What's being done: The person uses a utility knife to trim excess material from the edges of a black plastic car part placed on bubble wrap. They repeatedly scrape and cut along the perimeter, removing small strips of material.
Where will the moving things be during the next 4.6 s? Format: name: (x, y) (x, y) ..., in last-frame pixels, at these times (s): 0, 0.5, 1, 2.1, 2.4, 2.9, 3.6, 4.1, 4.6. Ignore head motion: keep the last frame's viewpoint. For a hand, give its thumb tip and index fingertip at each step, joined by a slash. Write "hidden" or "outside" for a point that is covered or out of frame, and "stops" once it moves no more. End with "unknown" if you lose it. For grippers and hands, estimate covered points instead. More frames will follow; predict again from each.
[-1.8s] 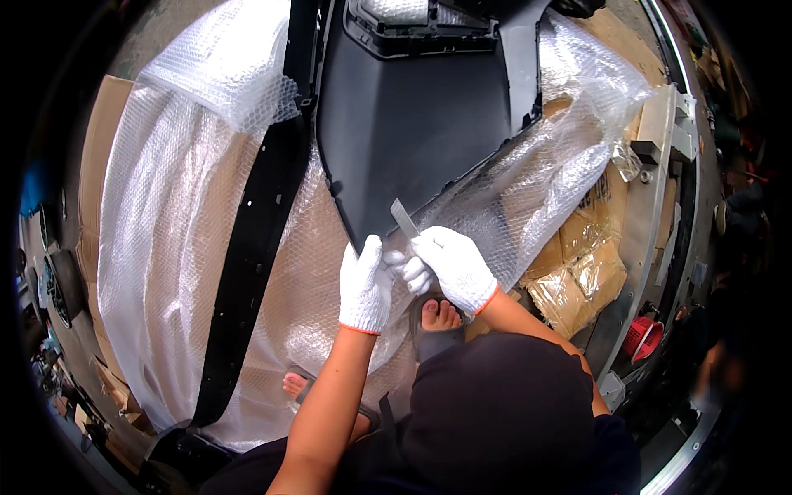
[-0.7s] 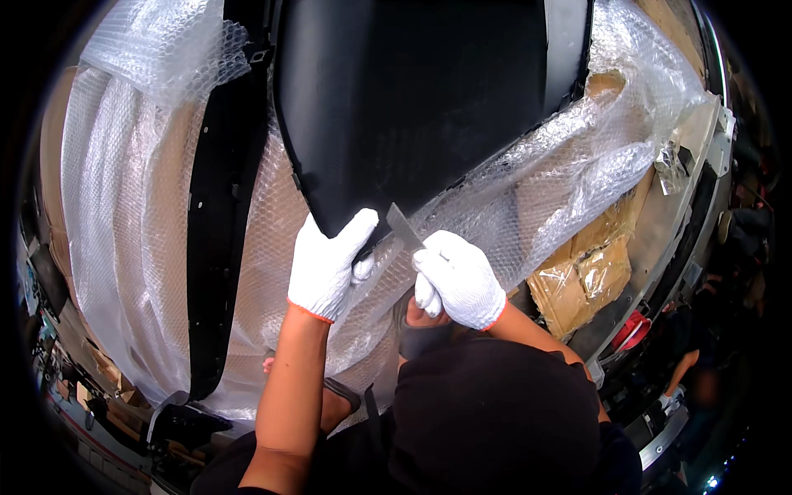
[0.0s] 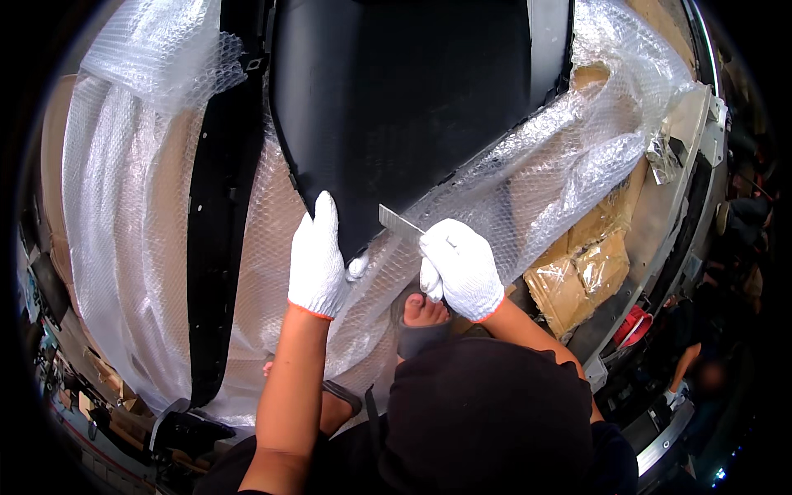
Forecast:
utility knife blade: (401, 225) (375, 233) (427, 192) (418, 199) (408, 196) (409, 200) (408, 203) (392, 194) (390, 194)
black plastic car part: (396, 89) (395, 89) (394, 87) (416, 71) (397, 95) (403, 95) (383, 54) (379, 54) (371, 53)
left hand: (322, 190)/(350, 201) (333, 196)/(347, 213) (337, 194)/(352, 207) (402, 165)/(423, 147) (439, 130)/(469, 101) (473, 131)/(480, 91) (489, 124)/(488, 119) (483, 124)/(479, 120) (486, 126)/(480, 121)
right hand: (424, 239)/(420, 250) (402, 246)/(399, 251) (448, 225)/(446, 206) (426, 225)/(427, 199) (423, 222)/(423, 200) (425, 227)/(424, 203) (426, 226)/(424, 208) (402, 213)/(401, 196) (401, 218)/(400, 200)

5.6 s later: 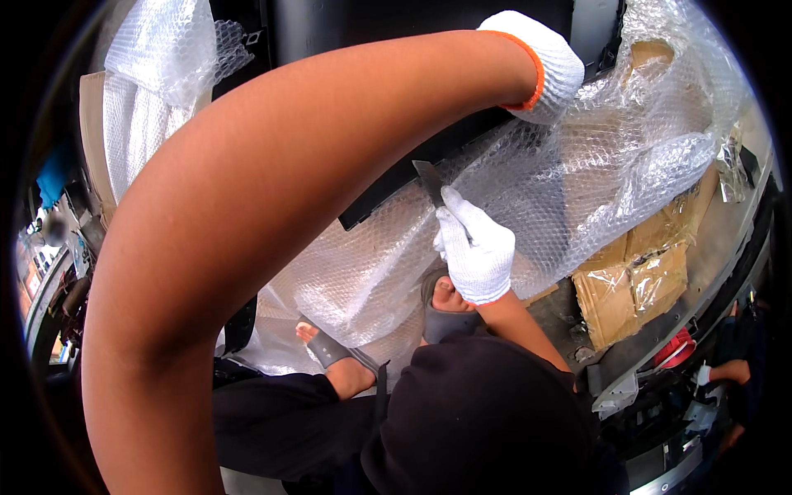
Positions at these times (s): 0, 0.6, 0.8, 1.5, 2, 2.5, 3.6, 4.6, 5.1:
utility knife blade: (431, 183) (415, 182) (409, 180) (431, 186) (434, 187) (415, 198) (435, 210) (436, 200) (437, 195)
black plastic car part: (390, 20) (387, 27) (388, 27) (383, 32) (377, 32) (378, 34) (375, 20) (375, 81) (375, 81)
left hand: (537, 94)/(533, 87) (541, 93)/(531, 85) (541, 90)/(528, 84) (539, 91)/(531, 84) (535, 93)/(531, 87) (539, 91)/(533, 82) (542, 102)/(524, 87) (177, 211)/(196, 191) (577, 79)/(513, 55)
right hand: (441, 219)/(443, 192) (434, 216)/(431, 188) (424, 214)/(421, 186) (444, 222)/(445, 195) (453, 216)/(454, 188) (428, 228)/(429, 203) (435, 221)/(435, 207) (352, 271)/(356, 263) (449, 205)/(452, 182)

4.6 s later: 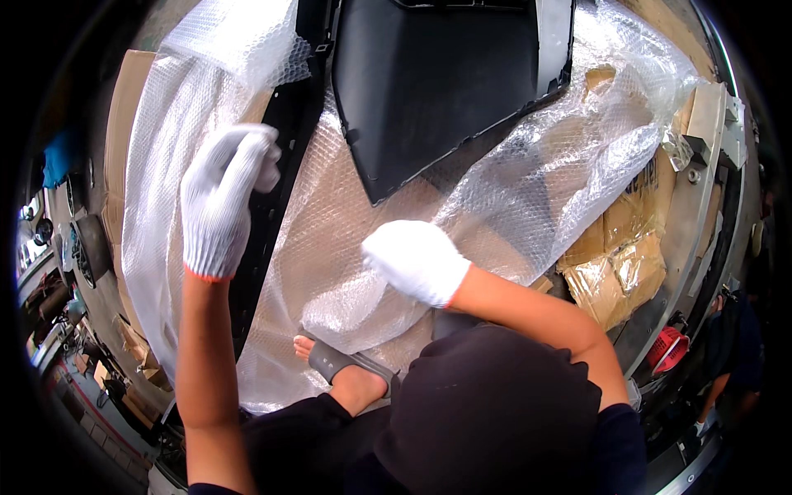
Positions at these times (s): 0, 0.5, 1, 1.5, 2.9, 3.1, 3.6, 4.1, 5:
utility knife blade: (449, 194) (451, 187) (436, 169) (421, 184) (437, 175) (431, 172) (439, 171) (428, 170) (395, 181)
black plastic car part: (433, 80) (433, 80) (435, 35) (436, 36) (428, 41) (418, 43) (419, 46) stops
left hand: (259, 140)/(271, 139) (546, 88)/(506, 80) (519, 114)/(501, 98) (518, 110)/(505, 103) (518, 104)/(509, 101) stops
right hand: (375, 256)/(378, 250) (462, 193)/(462, 179) (445, 181)/(448, 167) (424, 205)/(427, 188) (441, 195)/(448, 170) (436, 193)/(439, 169) (447, 185)/(451, 167) (439, 185)/(442, 167) (414, 195)/(415, 179)

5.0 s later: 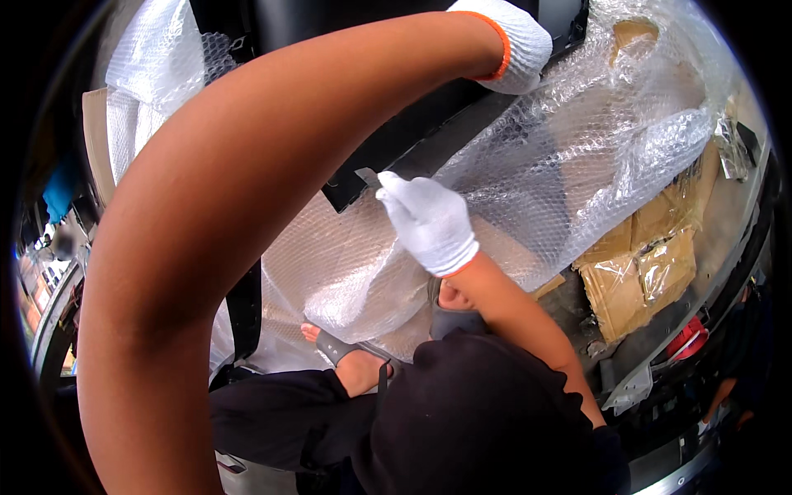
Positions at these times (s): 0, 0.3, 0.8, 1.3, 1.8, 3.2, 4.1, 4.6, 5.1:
utility knife blade: (370, 179) (413, 163) (398, 161) (419, 162) (402, 155) (399, 157) (391, 163) (386, 160) (382, 167)
black plastic car part: (371, 11) (370, 14) (369, 14) (371, 18) (374, 19) (372, 24) (362, 22) (364, 24) (357, 21)
right hand: (396, 194)/(395, 175) (429, 176)/(434, 157) (414, 179)/(413, 160) (429, 182)/(434, 160) (414, 175)/(416, 154) (411, 174)/(409, 152) (405, 184)/(405, 157) (392, 179)/(391, 155) (397, 191)/(396, 164)

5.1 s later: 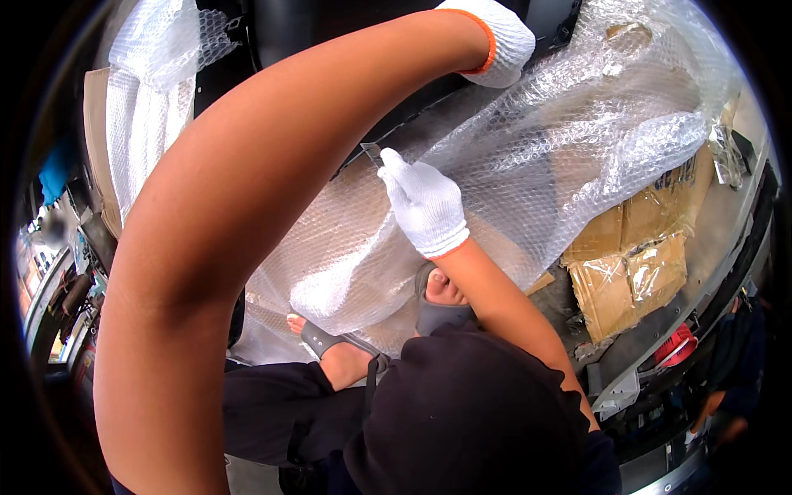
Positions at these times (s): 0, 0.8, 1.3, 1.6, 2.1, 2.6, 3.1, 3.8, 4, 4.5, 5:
utility knife blade: (374, 155) (389, 146) (390, 159) (391, 164) (388, 149) (368, 167) (356, 178) (392, 151) (389, 150) (372, 169) (390, 156)
right hand: (387, 179)/(387, 151) (396, 165)/(394, 141) (400, 168)/(402, 152) (390, 178)/(399, 155) (394, 165)/(404, 155) (378, 185)/(378, 164) (363, 194)/(362, 170) (400, 171)/(405, 147) (396, 171)/(399, 146) (385, 185)/(382, 165) (396, 172)/(396, 146)

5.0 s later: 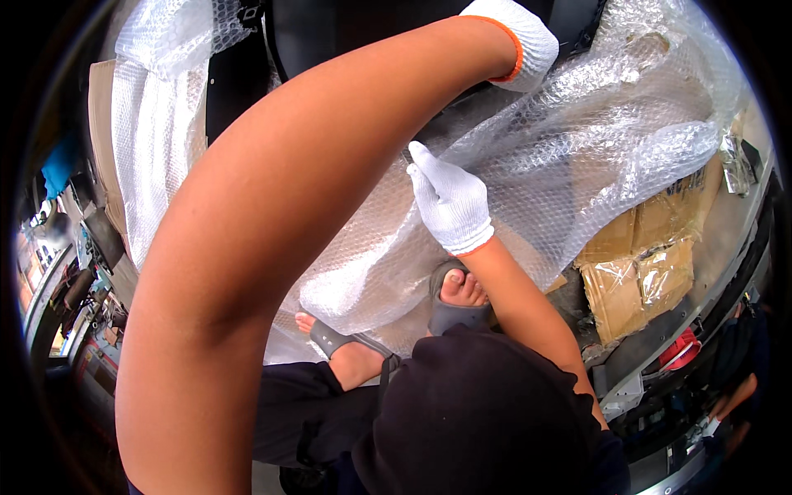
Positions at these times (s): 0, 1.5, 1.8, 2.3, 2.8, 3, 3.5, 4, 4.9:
utility knife blade: (407, 156) (404, 152) (394, 149) (451, 180) (429, 179) (425, 163) (419, 133) (396, 136) (412, 127)
black plastic car part: (381, 20) (383, 20) (379, 15) (371, 35) (349, 5) (351, 30) outside outside (373, 1)
left hand: (524, 60)/(515, 58) (524, 60)/(512, 57) (521, 61)/(507, 57) (550, 16)/(505, 3) outside (552, 3)/outside (545, 38)/(515, 28) (539, 33)/(514, 28) (529, 26)/(516, 28)
right hand: (414, 173)/(414, 146) (409, 170)/(407, 141) (400, 169)/(397, 142) (469, 205)/(470, 178) (449, 206)/(450, 174) (443, 187)/(443, 160) (434, 154)/(436, 133) (417, 161)/(417, 134) (424, 149)/(423, 125)

